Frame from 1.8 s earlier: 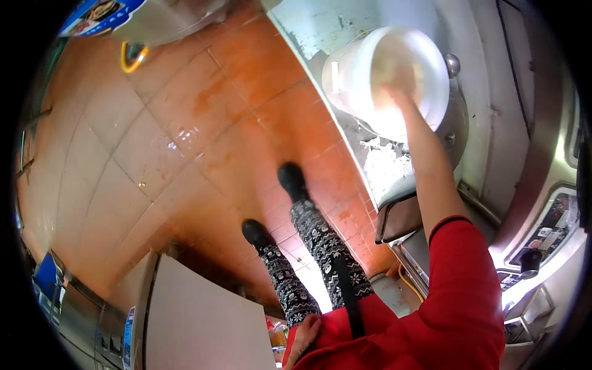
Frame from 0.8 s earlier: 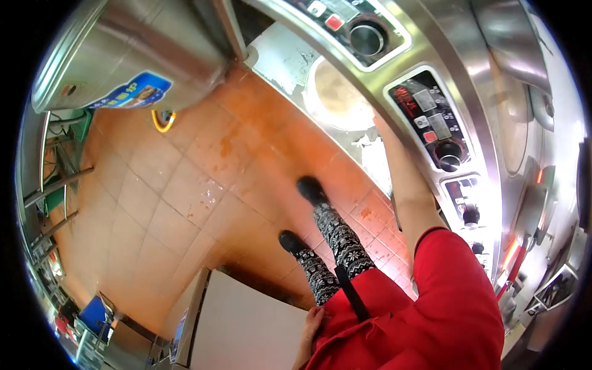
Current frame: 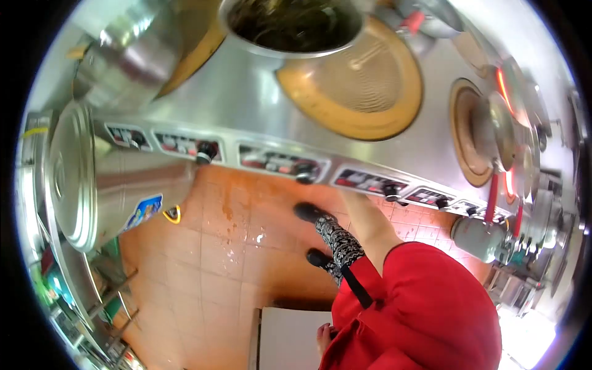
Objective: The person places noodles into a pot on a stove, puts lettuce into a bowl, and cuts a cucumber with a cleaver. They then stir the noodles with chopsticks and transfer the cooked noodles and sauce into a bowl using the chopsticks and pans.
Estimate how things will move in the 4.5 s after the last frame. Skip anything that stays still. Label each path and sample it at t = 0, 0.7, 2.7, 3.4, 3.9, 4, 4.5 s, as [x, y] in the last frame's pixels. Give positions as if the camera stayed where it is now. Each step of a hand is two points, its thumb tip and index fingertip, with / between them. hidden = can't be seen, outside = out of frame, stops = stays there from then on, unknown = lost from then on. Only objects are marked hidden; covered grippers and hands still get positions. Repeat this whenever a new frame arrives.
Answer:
bundle of white noodles: hidden [558, 218] [530, 177] [525, 170] [516, 165] stops
left hand: [326, 326]/[329, 324] [407, 297]/[405, 290] [538, 174]/[539, 170] [529, 174]/[524, 168] [522, 175]/[523, 164] [523, 175]/[523, 164] [526, 181]/[526, 175]
right hand: [328, 163]/[327, 160] [556, 233]/[559, 224] [541, 185]/[540, 178] [541, 180]/[539, 172] [525, 180]/[525, 173] [527, 185]/[527, 179] [538, 185]/[538, 181]

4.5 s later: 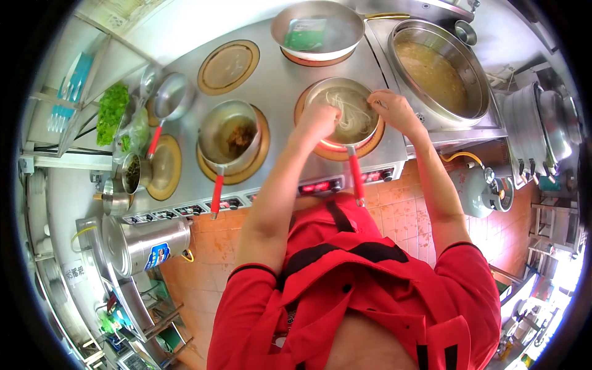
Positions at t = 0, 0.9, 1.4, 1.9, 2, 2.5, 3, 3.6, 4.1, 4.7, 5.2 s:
red-handled saucepan with brown sauce: [229, 133] [229, 133] [221, 138] [223, 142] [217, 134] [228, 142] stops
green cloth: hidden hidden hidden hidden hidden hidden outside outside outside [276, 368] outside
left hand: [336, 121]/[337, 113] [234, 256]/[236, 249] [183, 277]/[184, 272] [182, 256]/[184, 251] [170, 251]/[174, 246] [147, 239]/[149, 234] [148, 245]/[152, 242] [214, 334]/[218, 332] [226, 346]/[230, 343] outside [285, 358]/[294, 355]
right hand: [375, 104]/[372, 99] [243, 207]/[244, 208] [197, 199]/[203, 201] [201, 215]/[201, 208] [205, 217]/[207, 204] [137, 207]/[142, 215] [155, 293]/[157, 290] outside outside outside outside

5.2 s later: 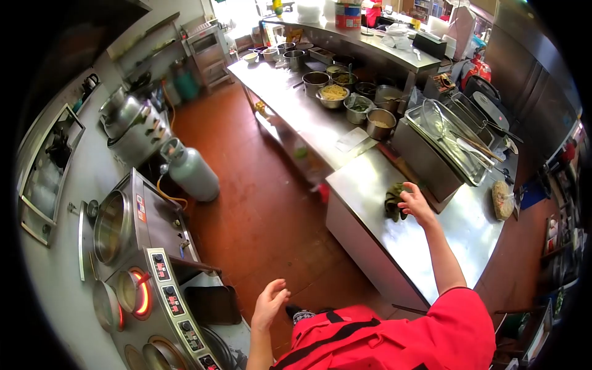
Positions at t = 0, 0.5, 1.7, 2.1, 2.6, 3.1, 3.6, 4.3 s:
green cloth: [397, 201] [382, 194] stops
clear plastic bowl: hidden hidden hidden outside outside [252, 81] [266, 83] [298, 84]
left hand: [285, 291]/[283, 282] [213, 256]/[216, 253] [241, 97]/[241, 100] [250, 87]/[251, 90] [246, 84]/[248, 88] [237, 78]/[248, 87] [254, 77]/[263, 82] [286, 78]/[291, 82]
right hand: [403, 192]/[403, 185] [264, 153]/[264, 155] [301, 1]/[305, 2] outside outside [256, 84]/[257, 84] [285, 86]/[287, 86] [335, 93]/[336, 92]

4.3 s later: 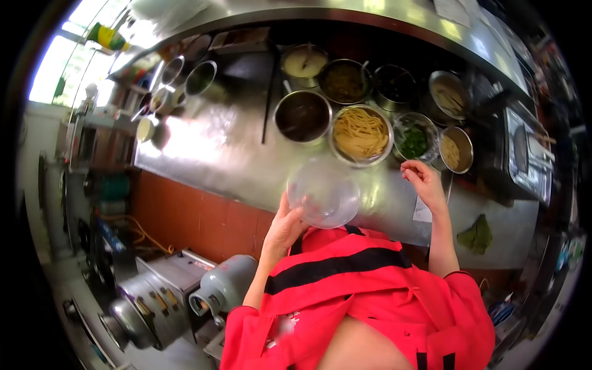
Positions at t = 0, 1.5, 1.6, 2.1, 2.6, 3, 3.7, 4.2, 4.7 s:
clear plastic bowl: [323, 192] [453, 369] [458, 369] [490, 353] outside outside outside outside outside
left hand: [300, 208]/[295, 184] [461, 366]/[467, 356] [467, 367]/[471, 357] [499, 350]/[499, 344] [499, 367]/[498, 364] outside outside outside outside
right hand: [409, 173]/[405, 166] outside outside outside outside outside outside outside outside

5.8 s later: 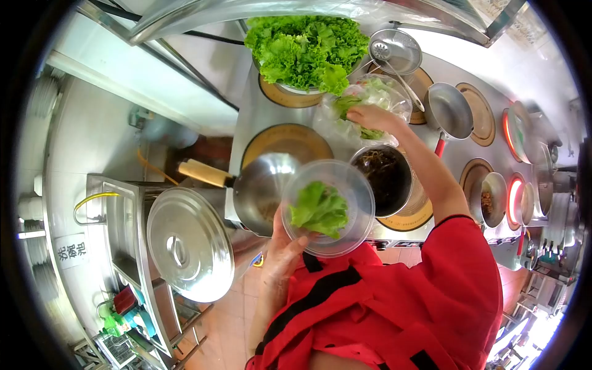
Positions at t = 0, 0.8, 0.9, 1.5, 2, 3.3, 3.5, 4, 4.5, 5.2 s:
clear plastic bowl: [327, 207] [324, 215] [326, 217] [303, 215] [286, 233] [270, 268] [263, 269] [239, 294] [316, 362] outside
green lettuce leaf: [319, 209] [318, 213] [321, 214] [307, 207] [288, 203] [269, 228] [261, 229] [245, 248] [314, 319] [452, 367]
pale green lettuce leaf: [356, 113] [366, 119] [358, 110] [347, 121] [311, 211] [295, 202] [286, 205] [277, 218] [338, 280] [442, 351]
left hand: [306, 240]/[290, 199] [308, 243]/[289, 200] [310, 244]/[292, 199] [298, 226]/[286, 190] [290, 235]/[280, 194] [277, 253]/[256, 214] [269, 256]/[250, 218] [262, 275]/[232, 238] [306, 323]/[299, 287] [438, 364]/[452, 347]
right hand: [354, 117]/[349, 113] [351, 97]/[347, 92] [361, 88]/[356, 79] [376, 113]/[367, 96] [327, 223]/[311, 216] [301, 249]/[298, 244] [291, 251]/[291, 246] [288, 259]/[290, 255] [321, 308]/[321, 304] [427, 363]/[428, 361]

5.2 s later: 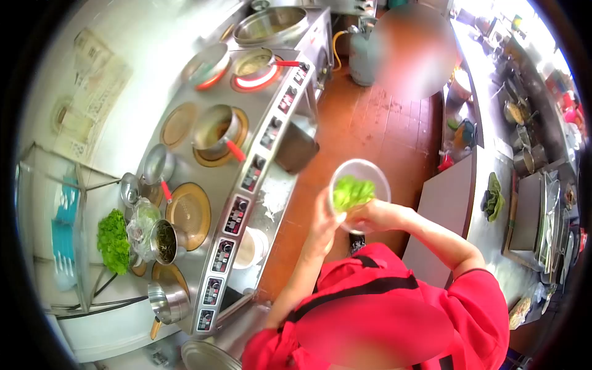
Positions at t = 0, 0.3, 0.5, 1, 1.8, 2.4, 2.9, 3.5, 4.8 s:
clear plastic bowl: [359, 194] [447, 132] [465, 115] [466, 52] [495, 58] hidden hidden hidden hidden
green lettuce leaf: [345, 192] [421, 144] [439, 128] [457, 68] hidden hidden hidden hidden hidden
pale green lettuce leaf: [358, 192] [426, 152] [443, 137] [462, 68] hidden hidden hidden hidden hidden
left hand: [343, 214]/[330, 186] [417, 157]/[408, 140] [435, 135]/[429, 123] [451, 66]/[451, 67] [486, 65]/[482, 67] [422, 18]/[422, 20] [418, 17]/[417, 19] stops
right hand: [360, 224]/[353, 223] [423, 177]/[416, 173] [438, 156]/[432, 149] [466, 77]/[462, 68] [494, 58]/[492, 57] [449, 20]/[448, 20] [447, 8]/[446, 7] [458, 23]/[457, 23] [463, 58]/[465, 61]

